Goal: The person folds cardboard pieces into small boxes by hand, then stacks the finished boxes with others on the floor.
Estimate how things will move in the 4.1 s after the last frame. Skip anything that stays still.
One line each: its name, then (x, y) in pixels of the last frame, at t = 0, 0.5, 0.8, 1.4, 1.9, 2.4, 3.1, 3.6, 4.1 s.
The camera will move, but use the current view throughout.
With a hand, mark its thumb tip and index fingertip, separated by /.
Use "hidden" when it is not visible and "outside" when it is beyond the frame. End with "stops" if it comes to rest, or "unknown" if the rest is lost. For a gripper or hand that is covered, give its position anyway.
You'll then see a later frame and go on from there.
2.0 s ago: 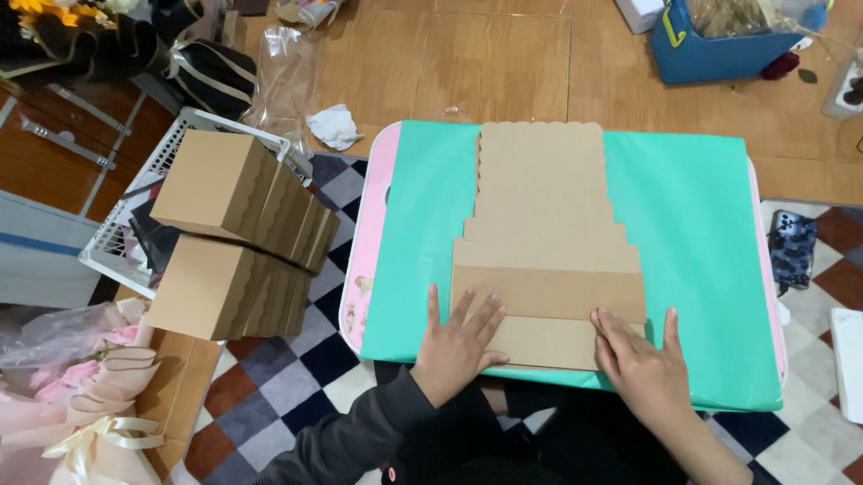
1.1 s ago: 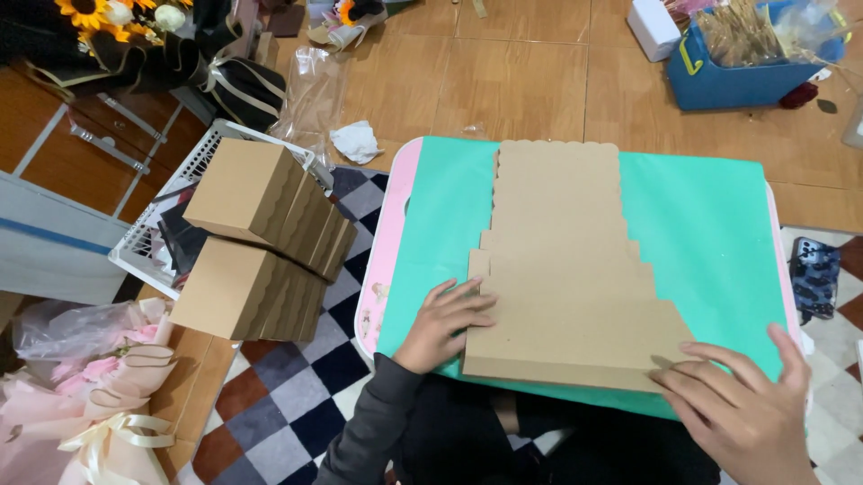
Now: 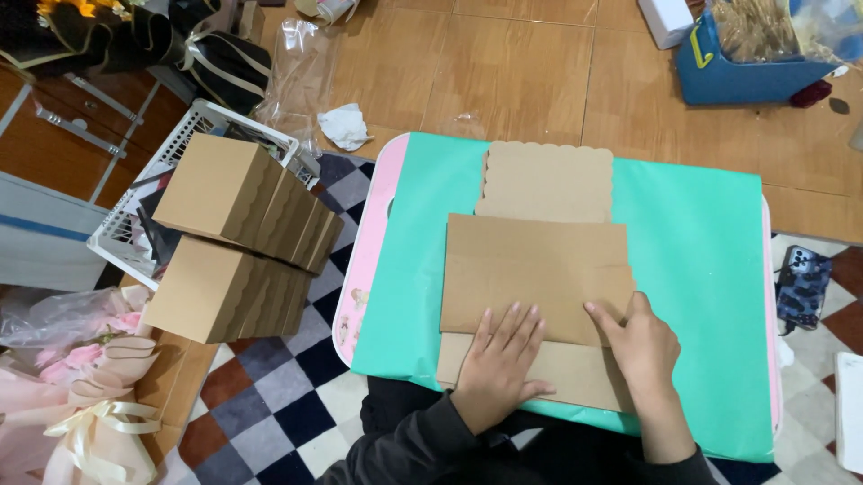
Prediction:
scalloped brown cardboard box blank: (539, 263) (542, 258) (542, 260) (547, 261) (561, 269) (552, 322) (556, 316) (551, 334) (543, 337)
left hand: (552, 384)/(542, 316) (541, 374)/(540, 322) (520, 380)/(529, 327) (483, 340)/(478, 302) (469, 305)/(446, 254) (445, 313)/(471, 294) (501, 265)/(495, 252) (509, 283)/(517, 271) (535, 303)/(538, 267)
right hand: (589, 308)/(635, 326) (539, 362)/(539, 337) (547, 366)/(543, 334) (618, 371)/(622, 335) (658, 336)/(681, 311) (692, 319)/(674, 313) (606, 277)/(614, 255) (633, 285)/(601, 279) (565, 294)/(563, 269)

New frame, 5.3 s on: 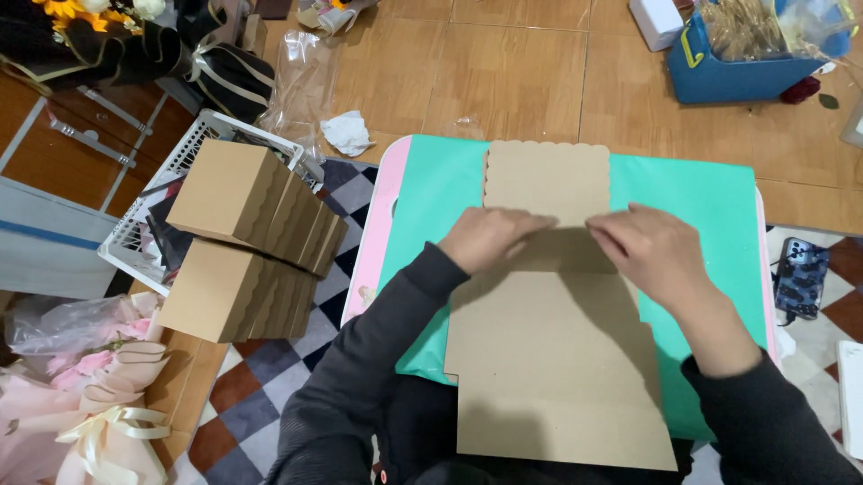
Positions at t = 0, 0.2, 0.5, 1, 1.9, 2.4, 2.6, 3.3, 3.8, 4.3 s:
scalloped brown cardboard box blank: (553, 323) (553, 310) (546, 306) (542, 309) (542, 316) (551, 310) (575, 264) (496, 255) (501, 254) (503, 249)
left hand: (520, 242)/(552, 225) (522, 203)/(529, 200) (528, 229)/(531, 205) (534, 241)/(535, 205) (515, 223)/(513, 205) (488, 208)/(493, 205) (439, 182)/(435, 177) (374, 266)/(363, 244) (568, 322)/(547, 294) (569, 301)/(556, 293)
right hand: (596, 232)/(592, 230) (575, 200)/(574, 199) (569, 221)/(564, 215) (549, 233)/(542, 207) (583, 236)/(573, 204) (612, 347)/(601, 314) (698, 344)/(685, 316) (599, 335)/(578, 306) (587, 292)/(604, 278) (582, 298)/(603, 293)

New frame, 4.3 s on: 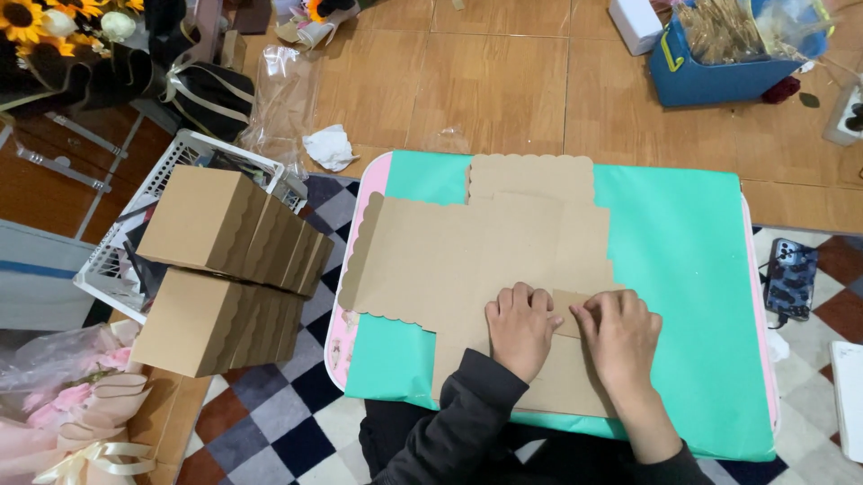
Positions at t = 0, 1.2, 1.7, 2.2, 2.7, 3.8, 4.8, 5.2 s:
scalloped brown cardboard box blank: (488, 267) (487, 271) (504, 294) (504, 289) (504, 282) (500, 289) stops
left hand: (557, 319)/(544, 311) (508, 380)/(511, 329) (535, 405)/(526, 348) (532, 345)/(519, 341) (524, 330)/(522, 300) (535, 400)/(520, 348) (489, 406)/(494, 348) (475, 397)/(476, 345)
right hand: (571, 314)/(593, 309) (531, 377)/(534, 333) (587, 369)/(569, 353) (574, 361)/(585, 346) (567, 336)/(596, 325) (552, 342)/(579, 345) (586, 336)/(614, 359) (517, 377)/(516, 340)

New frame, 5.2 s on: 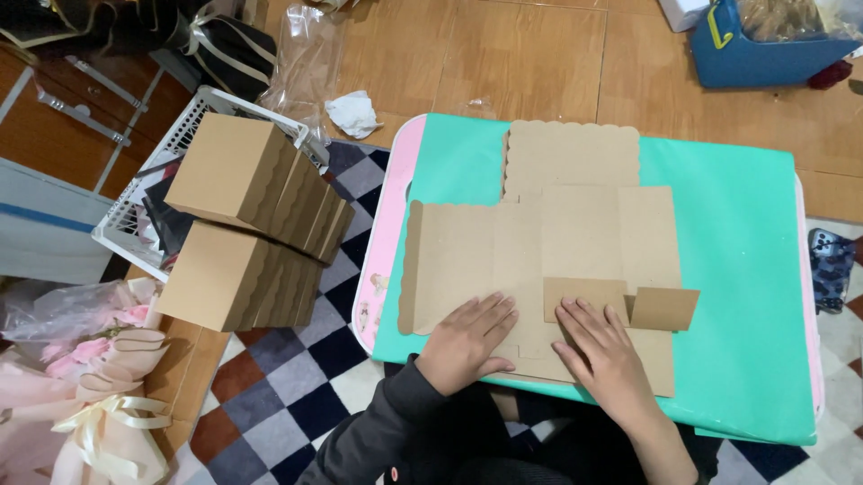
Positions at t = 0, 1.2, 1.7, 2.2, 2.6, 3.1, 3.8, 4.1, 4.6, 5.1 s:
scalloped brown cardboard box blank: (542, 263) (581, 281) (583, 280) (583, 284) (583, 284) (598, 294) (602, 274) stops
left hand: (512, 368)/(516, 315) (556, 336)/(541, 307) (568, 329)/(552, 304) (542, 353)/(540, 322) (497, 382)/(500, 335) (475, 374)/(469, 349) (474, 317)/(472, 312) (501, 326)/(481, 309) (498, 324)/(491, 304) (473, 326)/(460, 317)
right hand: (558, 349)/(559, 312) (565, 321)/(590, 309) (564, 348)/(598, 320) (565, 345)/(599, 323) (532, 359)/(538, 346) (531, 390)/(556, 338) (534, 330)/(551, 328) (531, 321)/(551, 302) (538, 333)/(567, 307) (545, 329)/(564, 308)

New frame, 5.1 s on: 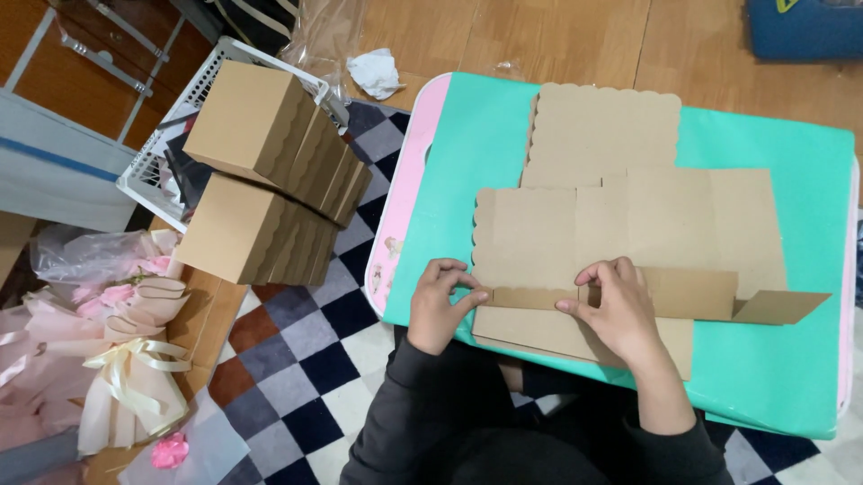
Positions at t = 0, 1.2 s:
scalloped brown cardboard box blank: (627, 245) (597, 249)
left hand: (487, 295)/(473, 285) (465, 283)/(434, 231)
right hand: (560, 303)/(583, 283) (647, 372)/(664, 308)

